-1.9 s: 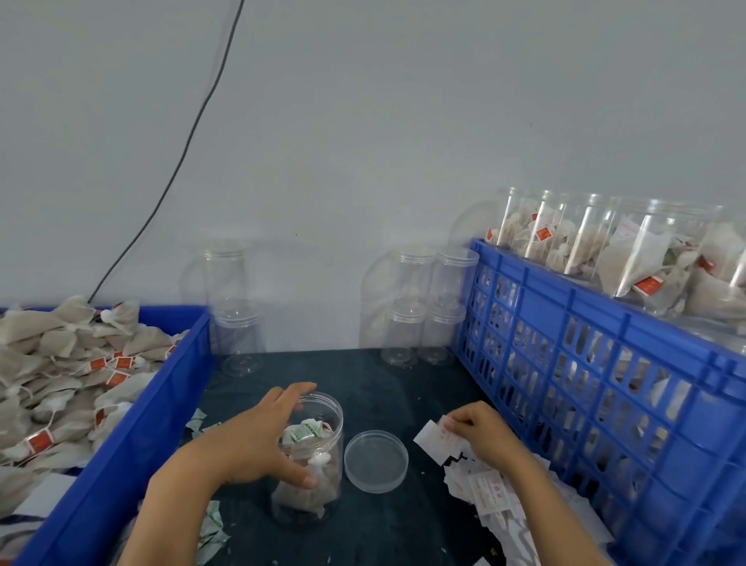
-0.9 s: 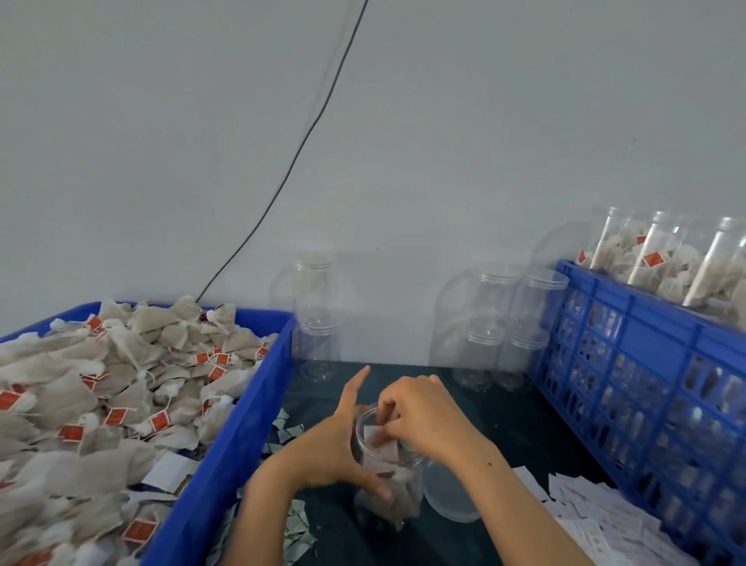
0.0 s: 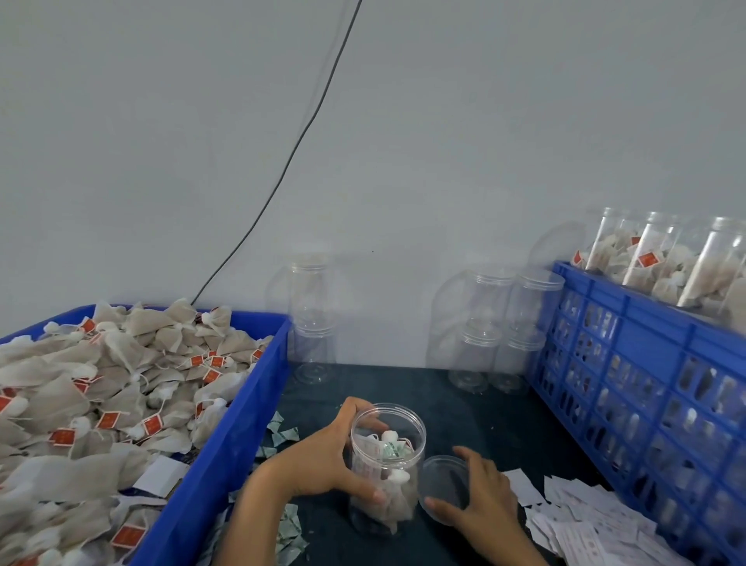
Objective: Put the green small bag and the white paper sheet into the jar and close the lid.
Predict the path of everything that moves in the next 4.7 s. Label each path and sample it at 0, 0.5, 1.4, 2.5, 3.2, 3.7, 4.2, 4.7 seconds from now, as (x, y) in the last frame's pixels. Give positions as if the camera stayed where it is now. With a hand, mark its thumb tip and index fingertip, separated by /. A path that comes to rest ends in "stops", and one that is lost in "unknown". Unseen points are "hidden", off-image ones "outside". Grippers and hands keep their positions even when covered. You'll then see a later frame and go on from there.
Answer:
clear plastic jar: (386, 469) (397, 460) (377, 440) (393, 487) (387, 479) (395, 477) (404, 492) (401, 479)
clear round jar lid: (445, 488) (455, 467) (443, 464) (435, 455) (436, 460) (449, 460) (451, 473) (450, 448)
white paper slip: (366, 455) (381, 470) (377, 414) hidden (408, 459) hidden hidden hidden
left hand: (387, 496)/(384, 419) (416, 522)/(370, 425) (364, 458)/(352, 425) (363, 456)/(414, 506) (356, 458)/(389, 460) (380, 469)/(366, 438) (368, 458)/(408, 505) (386, 452)/(408, 459)
right hand: (418, 498)/(450, 438) (427, 496)/(465, 429) (426, 492)/(483, 409) (438, 448)/(420, 403) (438, 433)/(422, 404) (443, 425)/(425, 407) (440, 465)/(421, 413) (442, 436)/(425, 399)

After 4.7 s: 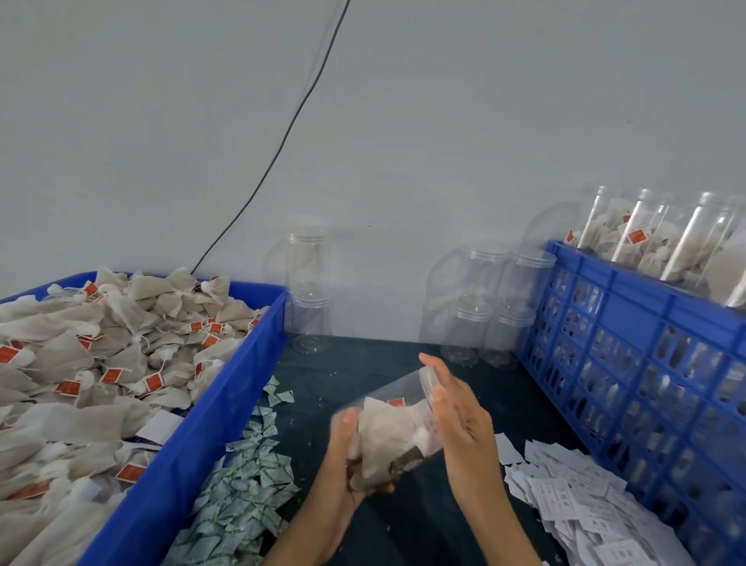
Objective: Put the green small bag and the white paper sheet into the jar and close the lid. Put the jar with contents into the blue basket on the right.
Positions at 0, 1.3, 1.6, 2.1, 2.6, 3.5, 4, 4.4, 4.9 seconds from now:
clear plastic jar: (387, 428) (378, 426) (383, 423) (407, 402) outside outside outside outside hidden
clear round jar lid: (434, 399) (424, 402) (426, 392) (445, 361) outside outside outside outside hidden
white paper slip: hidden (406, 422) (413, 415) (433, 389) (739, 294) hidden hidden hidden hidden
left hand: (374, 404)/(395, 414) (362, 412)/(374, 408) (358, 411)/(395, 416) (373, 398)/(407, 388) (641, 332)/(612, 296) outside outside outside (454, 317)/(447, 298)
right hand: (426, 387)/(412, 356) (414, 400)/(419, 375) (413, 405)/(444, 364) (404, 402)/(447, 356) (729, 301)/(714, 249) outside outside outside (520, 299)/(515, 287)

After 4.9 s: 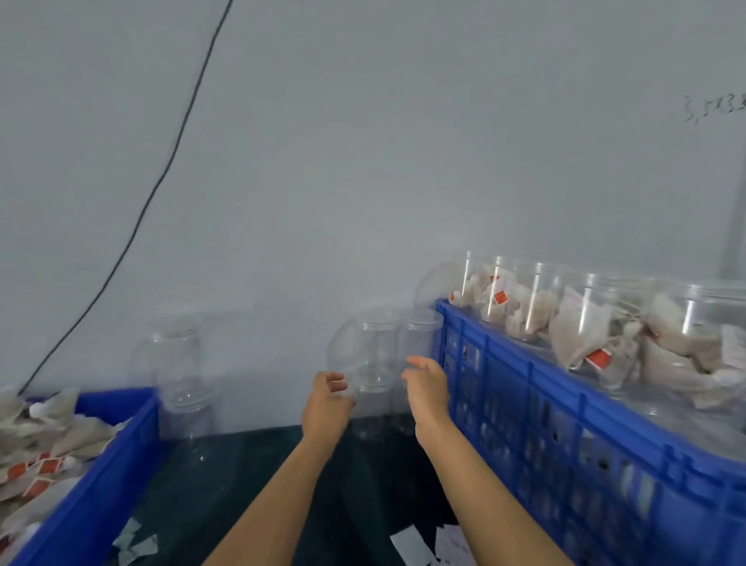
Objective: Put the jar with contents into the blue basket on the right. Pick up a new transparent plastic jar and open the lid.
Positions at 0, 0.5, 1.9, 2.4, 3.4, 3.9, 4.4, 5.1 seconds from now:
clear plastic jar: (378, 350) (376, 347) outside outside outside outside outside outside
clear round jar lid: (379, 321) (377, 318) (249, 548) (240, 542) (289, 503) (259, 552) (274, 538) (252, 560)
left hand: (350, 399)/(341, 378) (392, 365)/(358, 341) outside outside outside outside unknown
right hand: (409, 374)/(404, 360) (388, 365)/(393, 348) (240, 533)/(223, 473) (221, 503)/(230, 490) (315, 504)/(291, 445) (250, 528)/(241, 493) (304, 502)/(273, 460) (239, 519)/(229, 517)

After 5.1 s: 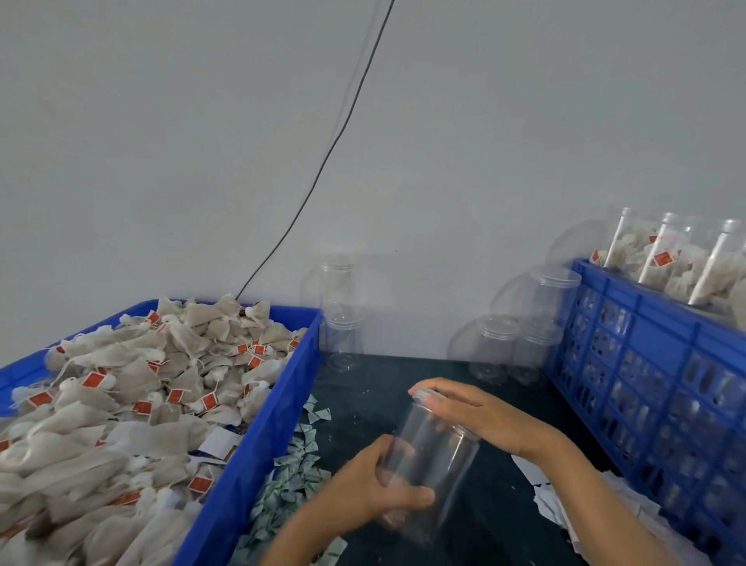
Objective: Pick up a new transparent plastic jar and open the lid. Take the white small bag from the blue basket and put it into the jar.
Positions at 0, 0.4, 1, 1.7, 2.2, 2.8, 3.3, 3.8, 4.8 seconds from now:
clear plastic jar: (427, 469) (397, 457) (409, 452) stops
clear round jar lid: (446, 413) (460, 413) (457, 472) stops
bunch of white tea bags: hidden hidden hidden hidden (177, 346) (232, 356) (234, 334) (252, 327) (274, 306)
left hand: (432, 493)/(415, 452) (418, 502)/(396, 446) (343, 374)/(333, 351) (139, 364)/(139, 346) (201, 315)/(186, 328) (184, 331)/(184, 323) (206, 322)/(207, 313) (177, 318)/(179, 319) (268, 382)/(267, 383)
right hand: (423, 393)/(407, 395) (466, 378)/(443, 391) (408, 324)/(389, 315) (236, 347)/(215, 347) (196, 320)/(188, 333) (236, 339)/(243, 346) (234, 349)/(237, 346) (247, 348)/(248, 352) (282, 316)/(277, 310)

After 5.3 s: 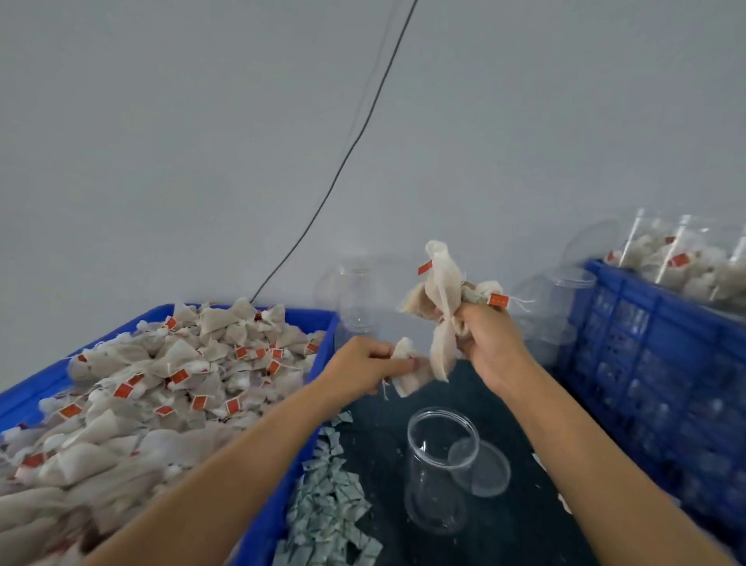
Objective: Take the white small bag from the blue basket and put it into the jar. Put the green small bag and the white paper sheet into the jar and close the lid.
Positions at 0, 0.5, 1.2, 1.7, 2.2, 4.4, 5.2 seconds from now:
clear plastic jar: (439, 471) (439, 471) (439, 471) (439, 471) (439, 471) (435, 444) (429, 439)
clear round jar lid: (480, 468) (480, 468) (480, 468) (480, 468) (480, 468) (487, 435) (474, 405)
bunch of white tea bags: (446, 301) (451, 375) (468, 390) (450, 452) (444, 477) (433, 454) (432, 445)
white tea bag with red tag: (408, 369) (442, 495) (442, 495) hidden hidden hidden hidden
left hand: (416, 361)/(402, 372) (446, 429)/(432, 378) (423, 396)/(433, 379) (404, 396)/(422, 384) (362, 491)/(344, 467) (463, 491)/(424, 422) (419, 430)/(408, 411)
right hand: (447, 311)/(435, 295) (444, 388)/(435, 376) (473, 391)/(465, 395) (436, 404)/(440, 390) (459, 419)/(421, 432) (459, 470)/(478, 380) (448, 399)/(442, 369)

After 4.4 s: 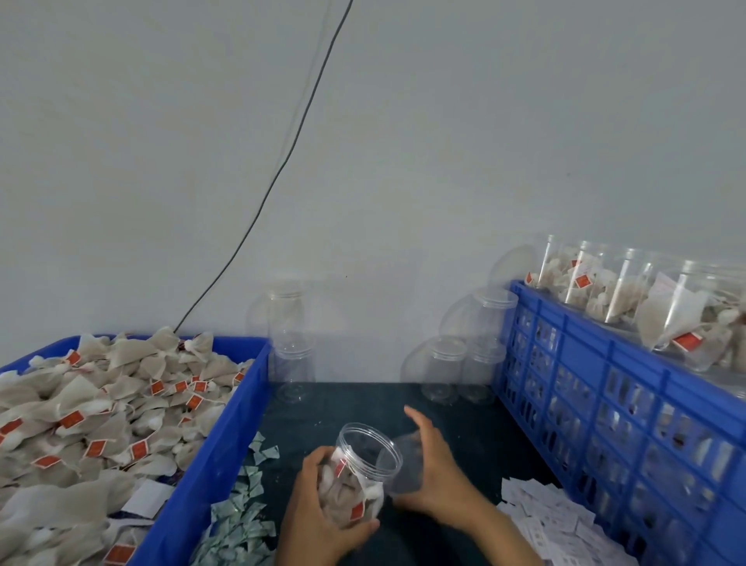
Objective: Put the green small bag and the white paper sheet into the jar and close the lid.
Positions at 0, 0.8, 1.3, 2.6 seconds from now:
clear plastic jar: (356, 476) (346, 473) (363, 465) (414, 421)
clear round jar lid: (407, 462) (383, 433) (386, 417) (425, 367)
bunch of white tea bags: (350, 488) (346, 479) (359, 474) (410, 437)
left hand: (382, 526)/(344, 453) (332, 463)/(327, 442) (336, 449)/(376, 466) (369, 412)/(424, 432)
right hand: (380, 503)/(402, 405) (361, 428)/(356, 396) (366, 410)/(353, 385) (387, 430)/(437, 374)

